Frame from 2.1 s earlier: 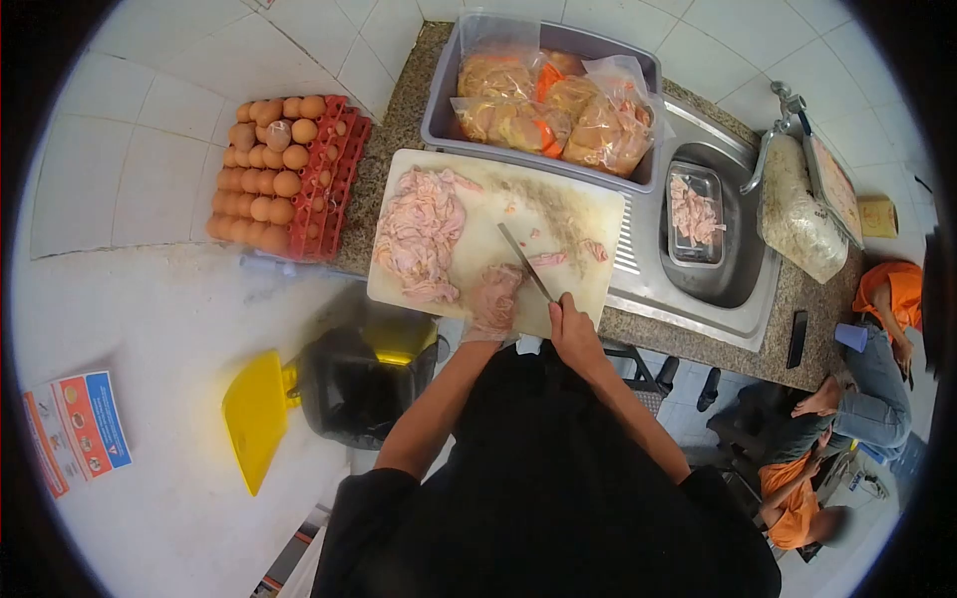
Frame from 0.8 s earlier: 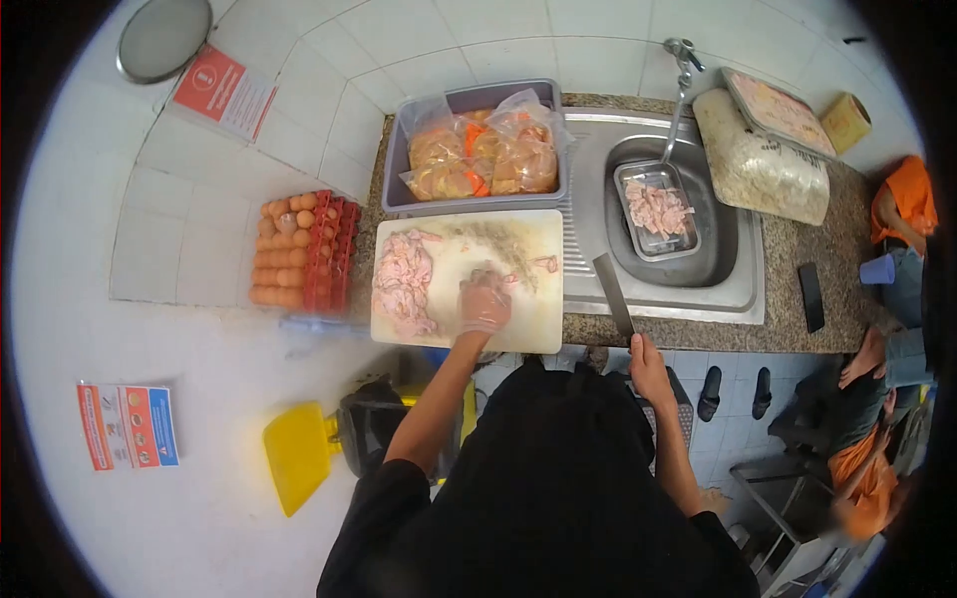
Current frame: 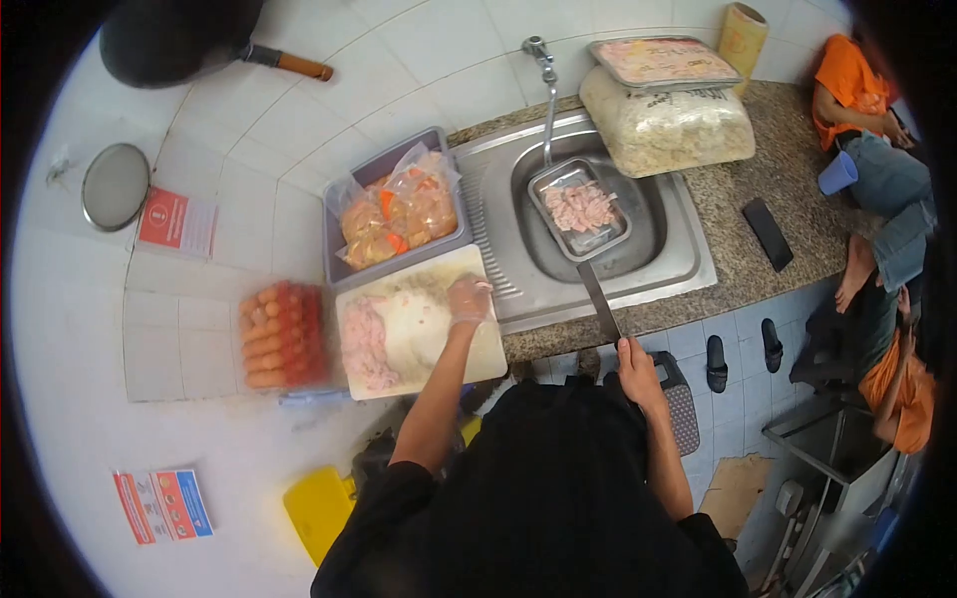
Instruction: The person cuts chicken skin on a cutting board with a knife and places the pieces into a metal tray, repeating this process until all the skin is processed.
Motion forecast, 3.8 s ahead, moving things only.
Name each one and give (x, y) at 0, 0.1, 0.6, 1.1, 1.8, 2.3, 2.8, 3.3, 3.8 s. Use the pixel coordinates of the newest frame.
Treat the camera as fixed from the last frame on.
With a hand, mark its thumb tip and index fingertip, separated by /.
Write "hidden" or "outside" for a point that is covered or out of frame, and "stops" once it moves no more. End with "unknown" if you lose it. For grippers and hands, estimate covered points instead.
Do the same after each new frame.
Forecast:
cleaver with black handle: (603, 311) (615, 311) (632, 321) (563, 305) (484, 314) (485, 324) (459, 332) (468, 309) (465, 300)
long strip of chicken skin: hidden hidden hidden (354, 323) (436, 322) (453, 316) (435, 323) (436, 326) (437, 313)
left hand: (487, 284)/(483, 282) (495, 272)/(498, 272) (507, 262)/(498, 247) (355, 307)/(351, 309) (446, 311)/(451, 306) (454, 313)/(453, 302) (420, 329)/(432, 329) (417, 347)/(419, 351) (435, 323)/(434, 315)
right hand: (623, 340)/(623, 354) (632, 342)/(630, 356) (645, 352)/(643, 367) (585, 333)/(593, 350) (508, 337)/(523, 343) (507, 348)/(521, 353) (481, 352)/(495, 350) (483, 337)/(495, 342) (477, 324)/(490, 327)

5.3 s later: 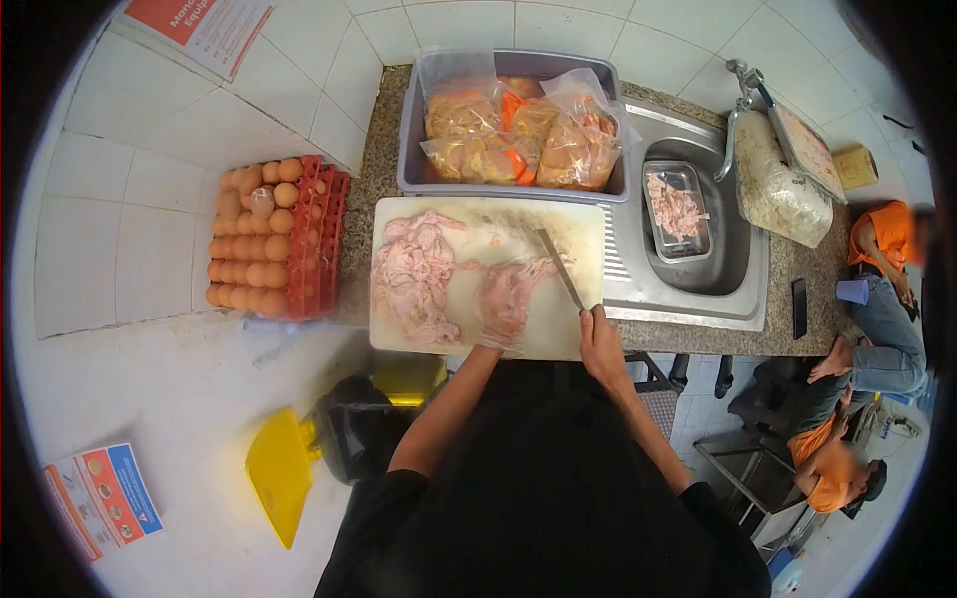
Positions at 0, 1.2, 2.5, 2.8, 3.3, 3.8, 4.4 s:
cleaver with black handle: (564, 278) (542, 282) (558, 276) (555, 263) (527, 290) (481, 258) (498, 275)
long strip of chicken skin: (534, 271) (560, 269) (536, 270) (522, 281) (513, 286) (516, 278) (523, 278)
left hand: (525, 282)/(521, 269) (499, 248)/(511, 239) (529, 278)/(530, 272) (492, 291)/(491, 285) (500, 301)/(496, 297) stops
right hand: (583, 314)/(589, 320) (537, 337)/(533, 338) (582, 312)/(587, 317) (579, 296)/(581, 303) (555, 320)/(562, 326) (512, 294)/(522, 298) (526, 301)/(537, 303)

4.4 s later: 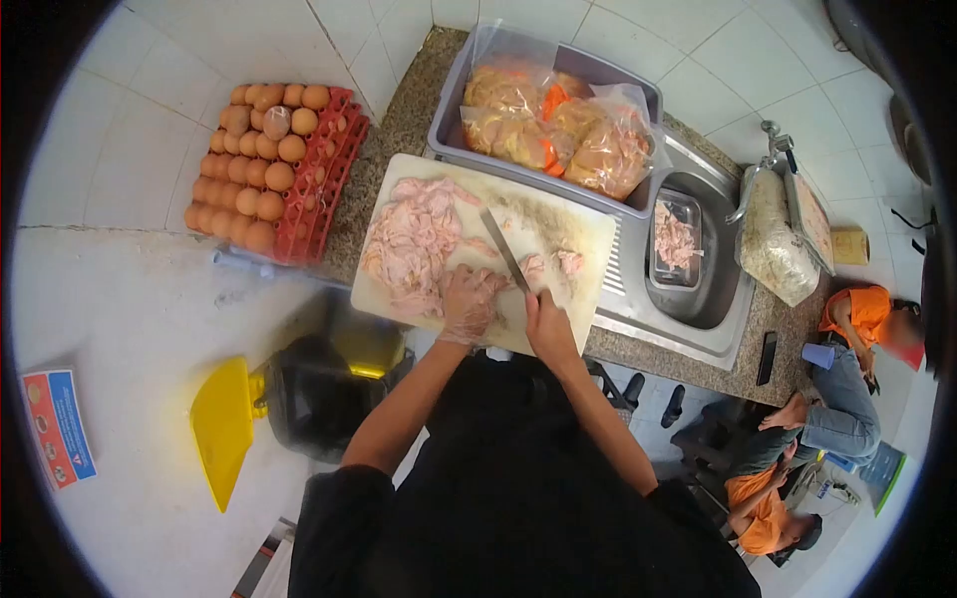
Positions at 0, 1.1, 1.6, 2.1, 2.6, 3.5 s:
cleaver with black handle: (510, 259) (666, 341) (694, 354) (712, 363) (667, 339) (570, 268)
long strip of chicken skin: (531, 268) (568, 260) (589, 258) (697, 261) hidden hidden
left hand: (498, 288)/(503, 283) (554, 257)/(552, 256) (595, 250)/(588, 245) (696, 265)/(683, 247) (605, 356)/(591, 342) (557, 355)/(553, 310)
right hand: (528, 292)/(537, 297) (661, 368)/(644, 375) (684, 379)/(667, 386) (699, 386)/(682, 393) (655, 371)/(657, 361) (567, 323)/(561, 330)

